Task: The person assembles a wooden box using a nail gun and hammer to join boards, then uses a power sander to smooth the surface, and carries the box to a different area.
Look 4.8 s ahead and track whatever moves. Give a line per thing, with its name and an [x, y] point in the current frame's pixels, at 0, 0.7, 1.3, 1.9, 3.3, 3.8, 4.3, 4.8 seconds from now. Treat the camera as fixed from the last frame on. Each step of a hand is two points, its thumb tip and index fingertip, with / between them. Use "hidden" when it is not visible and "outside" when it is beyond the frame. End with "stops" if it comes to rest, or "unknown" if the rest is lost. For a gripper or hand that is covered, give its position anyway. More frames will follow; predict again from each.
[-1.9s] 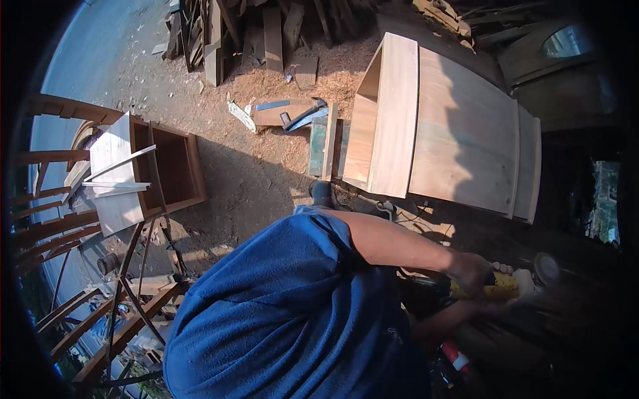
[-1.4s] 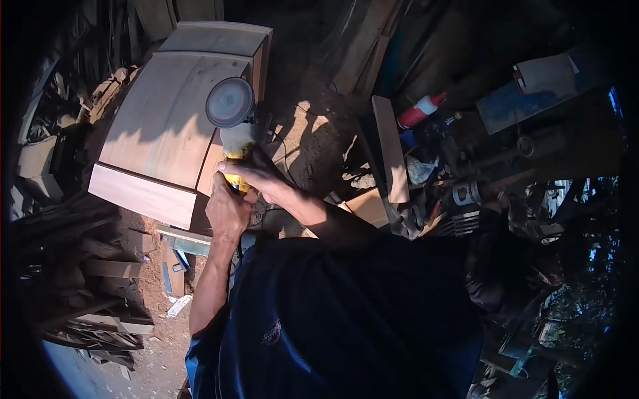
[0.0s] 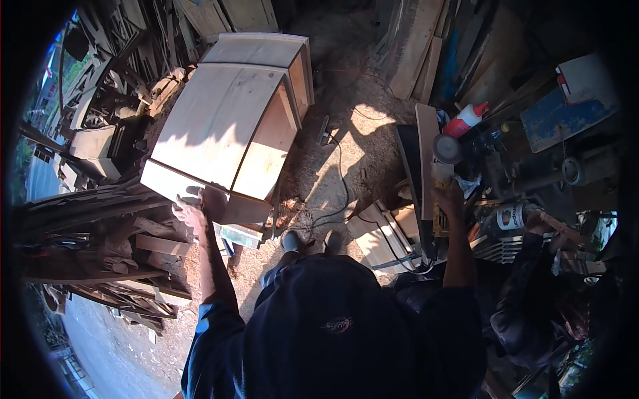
unfinished light wooden box cabinet: [228, 125] [234, 126] [230, 128] [233, 131] [234, 139] [236, 144] [243, 131] [240, 130]
left hand: [194, 195]/[175, 196] [197, 190]/[202, 197] [195, 196]/[195, 191] [199, 215]/[195, 208] [190, 213]/[199, 224] [194, 221]/[205, 234] [211, 219]/[224, 225] [184, 195]/[176, 201]
right hand: [432, 189]/[447, 179] [429, 184]/[442, 177] [431, 183]/[446, 179] [434, 187]/[456, 183] [322, 79]/[319, 84] [317, 86]/[314, 91] [334, 54]/[332, 62] [313, 38]/[315, 43]

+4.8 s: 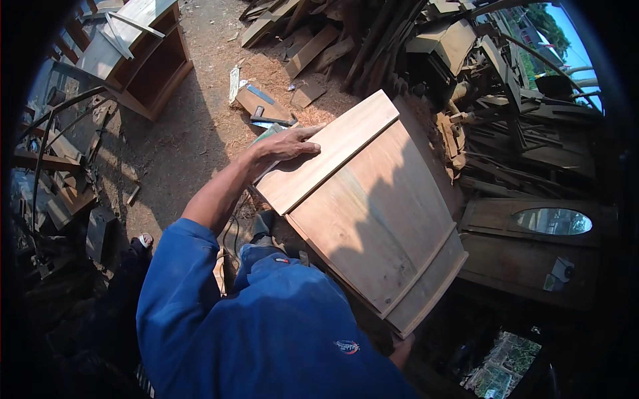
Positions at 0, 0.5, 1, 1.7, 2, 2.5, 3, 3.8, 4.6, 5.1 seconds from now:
left hand: [326, 149]/[329, 126] [331, 126]/[341, 132] [380, 103]/[380, 94] [324, 131]/[325, 125] [306, 143]/[306, 138] [279, 163]/[276, 163] [266, 176]/[258, 182] [258, 198]/[258, 173] [326, 178]/[309, 145] [323, 181]/[306, 151]
right hand: [406, 327]/[401, 324] [423, 324]/[415, 325] [425, 321]/[416, 323] [419, 316]/[413, 325] [419, 316]/[414, 324] [419, 314]/[416, 323] [419, 317]/[414, 324] [367, 326]/[367, 323] [426, 315]/[434, 308] [426, 320]/[431, 314]

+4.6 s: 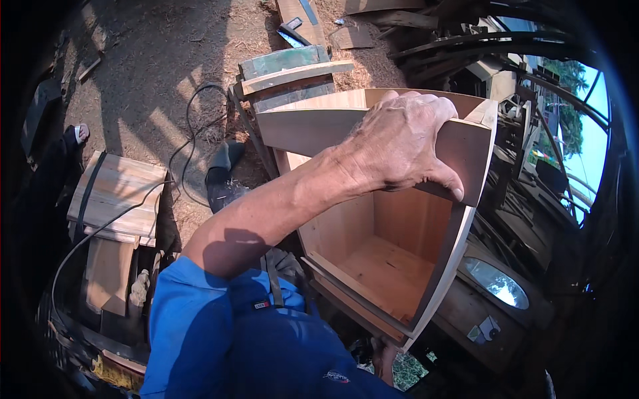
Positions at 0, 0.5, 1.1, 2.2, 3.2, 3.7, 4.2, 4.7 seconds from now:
unfinished light wooden box cabinet: [379, 214] [381, 209] [376, 196] [399, 206] [393, 248] [377, 234] [362, 190] [350, 192]
left hand: [456, 198]/[443, 125] [455, 202]/[441, 133] [461, 191]/[443, 136] [457, 128]/[419, 116] [459, 113]/[477, 85] [466, 223]/[465, 199] [462, 100]/[473, 66] [430, 40]/[385, 20]
right hand: [385, 338]/[392, 332] [384, 343]/[389, 337] [386, 341]/[388, 337] [358, 343]/[362, 338] [315, 313]/[312, 306] [294, 262]/[289, 251] [282, 263]/[278, 259] [301, 263]/[296, 259]

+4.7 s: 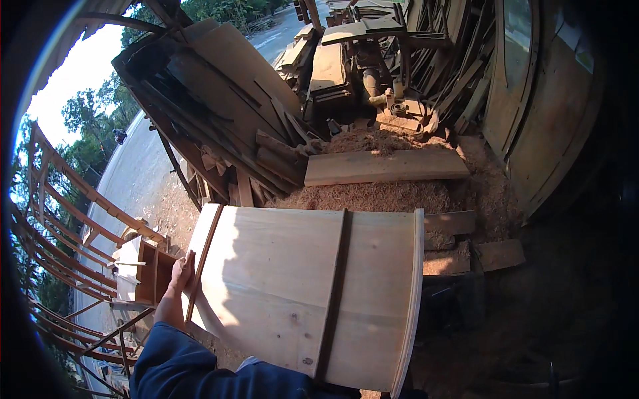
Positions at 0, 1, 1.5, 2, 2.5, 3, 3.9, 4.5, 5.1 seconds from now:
unfinished light wooden box cabinet: [305, 289] [331, 269] [338, 273] [324, 265] [284, 255] [300, 235] [272, 269] [200, 292] [198, 303]
left hand: [189, 252]/[190, 264] [213, 237]/[208, 253] [226, 250]/[229, 267] [219, 262]/[227, 272] [221, 289]/[233, 301] [247, 287]/[260, 299] [232, 299]/[249, 305] [138, 256]/[162, 259] [142, 259]/[154, 265]
right hand: [412, 338]/[410, 339] [430, 330]/[426, 330] [386, 342]/[385, 344] [416, 327]/[415, 329] [484, 229]/[480, 234] [467, 265]/[493, 278] [374, 325]/[420, 335] [381, 375]/[393, 368] [372, 308]/[345, 262]

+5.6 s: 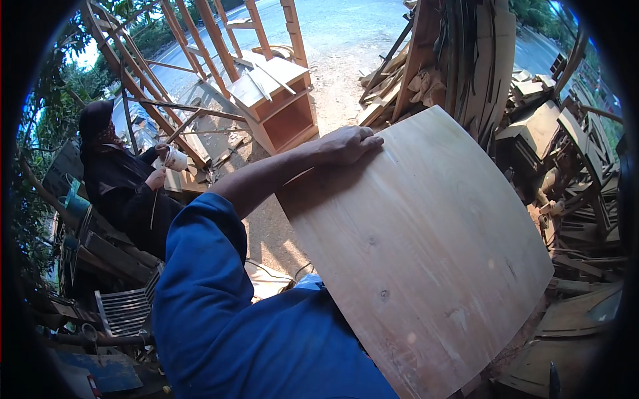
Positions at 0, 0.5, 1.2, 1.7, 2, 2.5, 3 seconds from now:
unfinished light wooden box cabinet: [419, 244] [423, 247] [422, 240] [380, 182] [371, 173] [371, 152] [409, 185]
left hand: [382, 140]/[372, 144] [362, 172]/[365, 167] [370, 162]/[372, 161] [326, 130]/[325, 140] [309, 123]/[308, 135] [296, 128]/[323, 113] [281, 282]/[283, 248]
right hand: [513, 353]/[527, 321] [526, 364]/[543, 334] [556, 361]/[568, 332] [562, 252]/[524, 213] [525, 165]/[459, 181] [354, 119]/[388, 128] [368, 158]/[399, 135]

